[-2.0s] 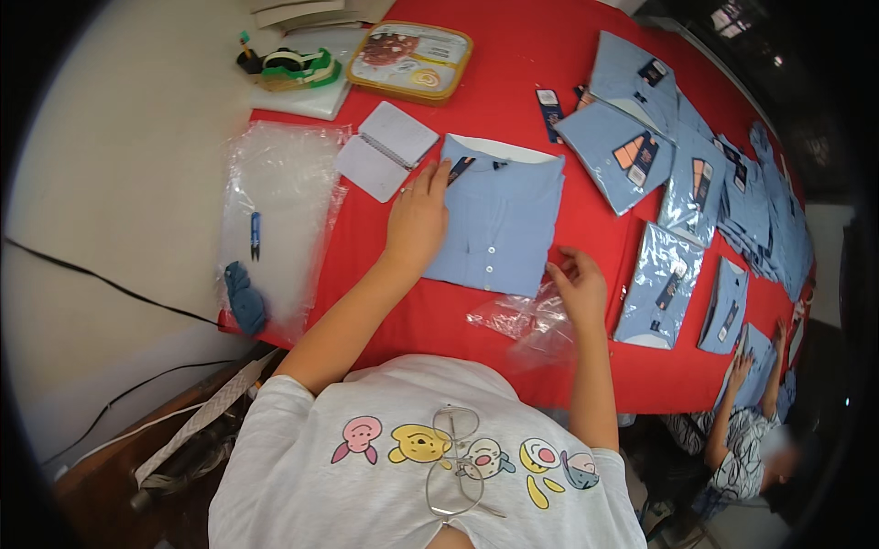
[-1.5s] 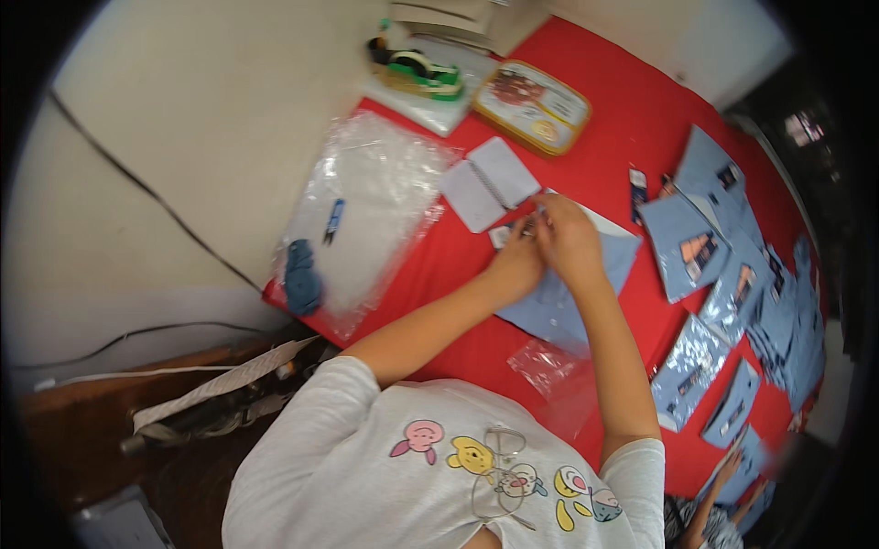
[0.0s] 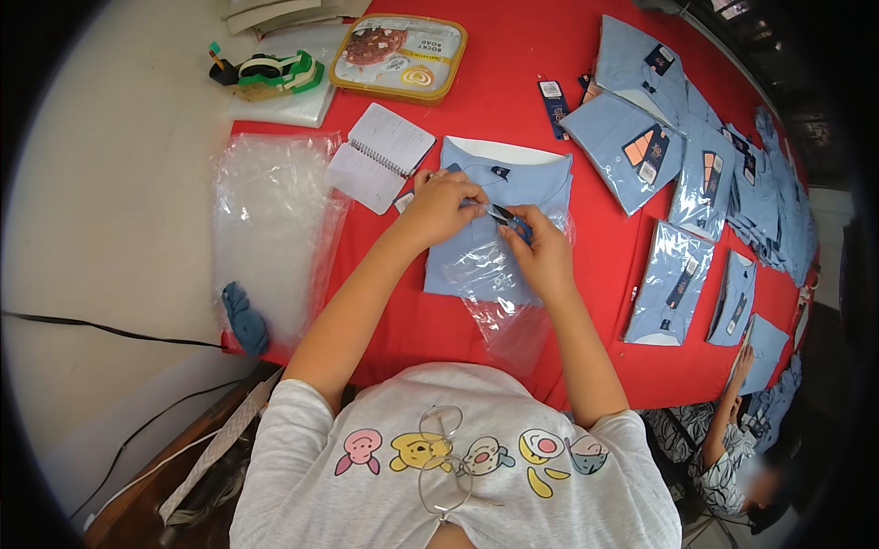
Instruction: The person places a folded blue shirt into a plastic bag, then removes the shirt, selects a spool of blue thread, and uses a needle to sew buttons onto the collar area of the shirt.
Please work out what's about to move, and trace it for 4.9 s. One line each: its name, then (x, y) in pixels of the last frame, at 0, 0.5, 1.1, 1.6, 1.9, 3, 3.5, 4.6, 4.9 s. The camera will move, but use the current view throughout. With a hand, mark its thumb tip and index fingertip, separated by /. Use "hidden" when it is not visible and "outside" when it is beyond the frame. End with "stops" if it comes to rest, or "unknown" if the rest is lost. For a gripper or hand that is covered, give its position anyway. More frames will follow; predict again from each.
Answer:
light blue button shirt with hang tag: (500, 222) (500, 222) (500, 222) (500, 222) (500, 222) (500, 222) (500, 222) (498, 291) (495, 341)
clear plastic bag: (505, 295) (505, 295) (505, 295) (539, 290) (519, 300) (534, 295) (541, 298) (527, 347) (537, 380)
blue thread snips: (511, 221) (507, 217) (534, 205) (604, 291) (577, 254) (618, 301) stops
white paper insert sheet: (505, 151) (505, 151) (505, 151) (505, 151) (505, 151) (505, 151) (505, 151) (530, 232) (524, 292)
left hand: (480, 212)/(479, 206) (479, 205)/(479, 206) (479, 199)/(483, 199) (495, 281)/(501, 275) (468, 325)/(471, 328) (486, 286)/(489, 286) (485, 294)/(490, 294) (500, 242)/(507, 210) (498, 299)/(504, 269)
right hand: (504, 231)/(513, 215) (502, 225)/(509, 212) (527, 204)/(530, 195) (599, 282)/(601, 276) (547, 248)/(561, 232) (497, 203)/(498, 196) (586, 197)/(588, 189) (537, 320)/(537, 321) (535, 368)/(532, 368)

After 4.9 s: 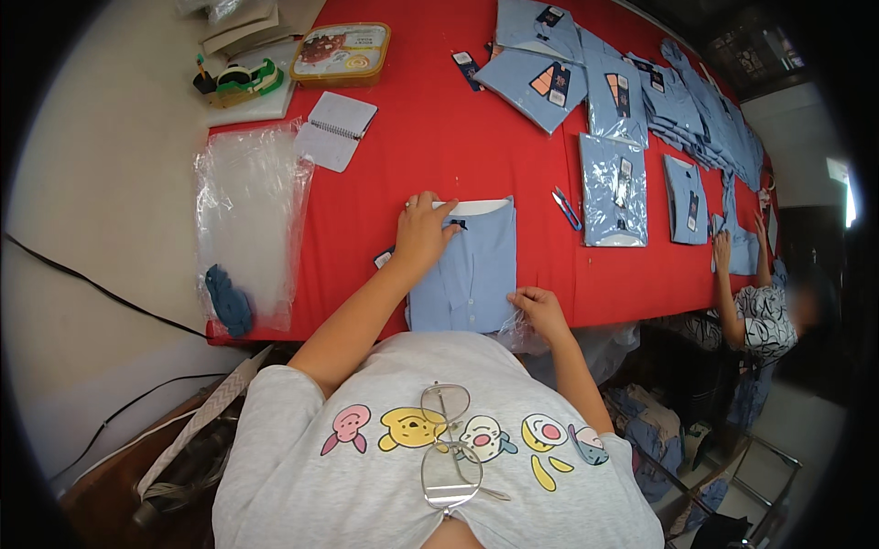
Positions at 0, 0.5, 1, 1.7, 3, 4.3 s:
clear plastic bag: (522, 332) (545, 377) (556, 381) (549, 375) (577, 382) (534, 390)
left hand: (457, 231)/(456, 203) (409, 262)/(396, 240) (411, 307)/(388, 301) (531, 389)/(531, 328) (570, 434)/(579, 364) (543, 378)/(554, 353)
right hand: (510, 295)/(508, 297) (549, 372)/(553, 369) (579, 371)/(576, 357) (573, 364)/(562, 358) (595, 384)/(604, 379) (557, 403)/(560, 395)

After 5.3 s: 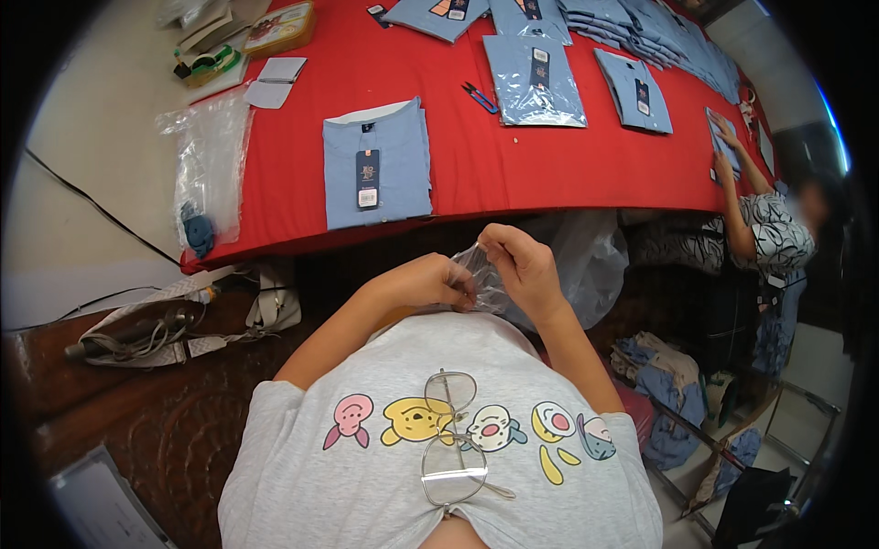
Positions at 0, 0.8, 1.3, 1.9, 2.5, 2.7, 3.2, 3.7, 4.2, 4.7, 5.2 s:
clear plastic bag: (478, 274) (428, 280) (441, 290) (450, 280) (483, 280) (479, 275) (411, 255) (358, 245) (368, 230) (373, 212) (392, 206)
left hand: (466, 308)/(469, 303) (422, 305)/(427, 301) (430, 305)/(433, 306) (425, 298)/(421, 306) (461, 313)/(462, 294) (447, 307)/(455, 305) (401, 290)/(407, 293) (353, 259)/(361, 258) (387, 225)/(379, 204) (385, 220)/(377, 221) (374, 219)/(365, 219)
right hand: (486, 246)/(483, 236) (480, 280)/(477, 277) (485, 294)/(473, 288) (498, 256)/(492, 252) (526, 243)/(523, 236) (531, 243)/(532, 216) (451, 225)/(436, 210) (432, 254)/(426, 249) (438, 250)/(436, 246) (448, 231)/(444, 232) (462, 179)/(464, 191)

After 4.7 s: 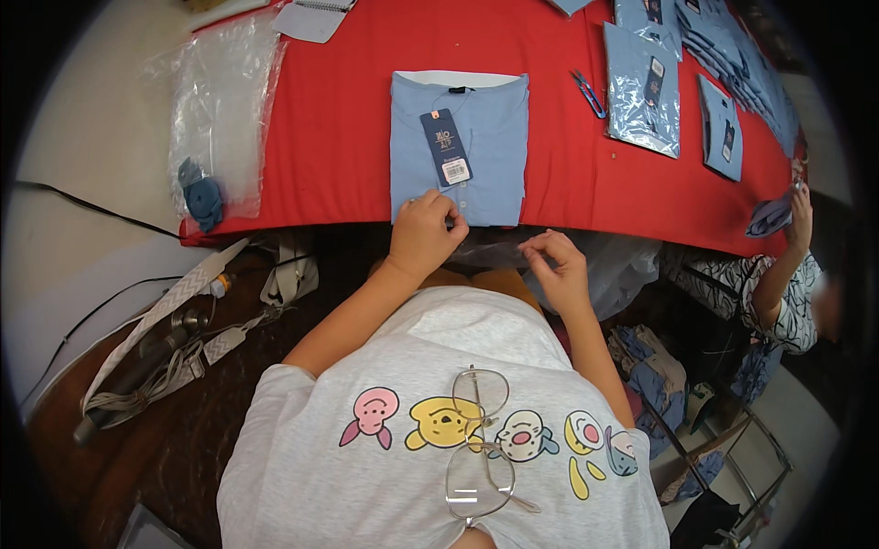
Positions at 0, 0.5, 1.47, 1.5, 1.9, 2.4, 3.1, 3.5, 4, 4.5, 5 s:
clear plastic bag: (490, 251) (511, 248) (226, 84) (229, 81) (218, 109) stops
blue thread snips: (588, 95) (588, 95) (578, 94) (579, 97) (540, 182) (481, 219) (561, 180) (560, 168) stops
left hand: (458, 216)/(451, 216) (448, 215)/(438, 214) (233, 116)/(245, 113) (238, 114)/(253, 113) (446, 210)/(453, 194) (454, 211)/(451, 205) (406, 267)/(405, 256) (466, 219)/(466, 163) (462, 220)/(466, 163) (466, 221)/(467, 163) (461, 216)/(452, 160)
right hand: (534, 249)/(530, 250) (564, 197)/(559, 206) (580, 106)/(586, 95) (582, 112)/(586, 100) (544, 190)/(540, 180) (478, 230)/(488, 220) (549, 183)/(558, 180) (476, 208)/(476, 196) (471, 206)/(473, 196) (476, 203)/(475, 194) (491, 194)/(491, 189)

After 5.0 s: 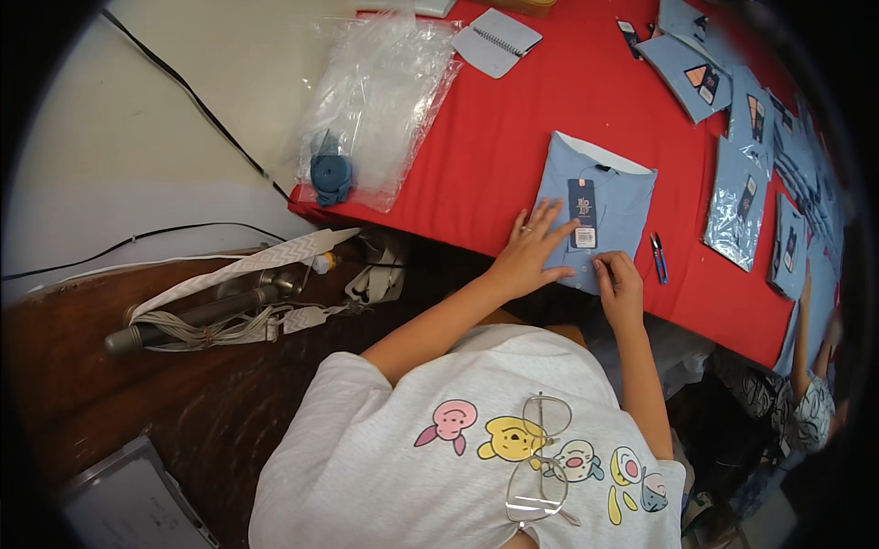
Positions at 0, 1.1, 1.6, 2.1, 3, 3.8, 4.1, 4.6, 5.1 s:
light blue button shirt with hang tag: (593, 214) (651, 172) (771, 163) (779, 366) (562, 154) stops
white paper insert sheet: (604, 155) (586, 123) (507, 29) stops
left hand: (565, 274)/(571, 222) (615, 138)/(633, 104) (635, 16)/(604, 5) outside/(493, 500) (543, 132)/(547, 127) (514, 30)/(504, 6) outside outside outside
right hand: (596, 261)/(596, 257) (692, 142)/(691, 128) (830, 195)/(829, 172) unknown

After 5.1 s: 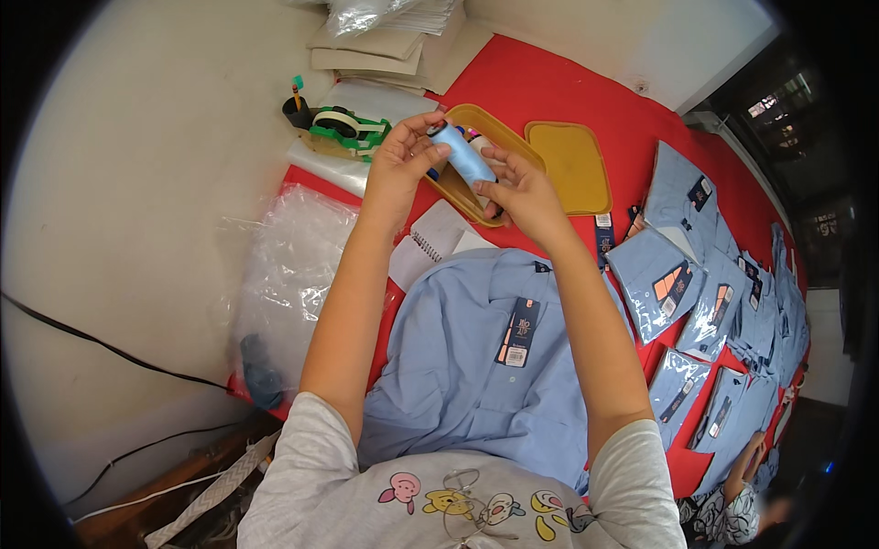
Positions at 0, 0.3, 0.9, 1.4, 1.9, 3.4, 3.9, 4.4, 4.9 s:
spool of light blue thread: (463, 155) (450, 127) (437, 133) (453, 160) (458, 170) stops
sewing needle with thread: hidden hidden (482, 211) (520, 166) (537, 285) (538, 489) (550, 492) stops
left hand: (446, 146)/(439, 115) (416, 119)/(411, 104) (415, 130)/(398, 114) (445, 162)/(435, 140) (516, 290)/(554, 294) (527, 500)/(527, 492) (547, 504)/(544, 498) (542, 504)/(543, 496) (546, 510)/(548, 503)
right hand: (480, 181)/(482, 159) (513, 173)/(507, 155) (495, 214)/(480, 208) (545, 158)/(536, 151) (570, 292)/(559, 278) (544, 499)/(542, 487) (556, 496)/(555, 483) (552, 500)/(553, 486) (548, 504)/(550, 489)

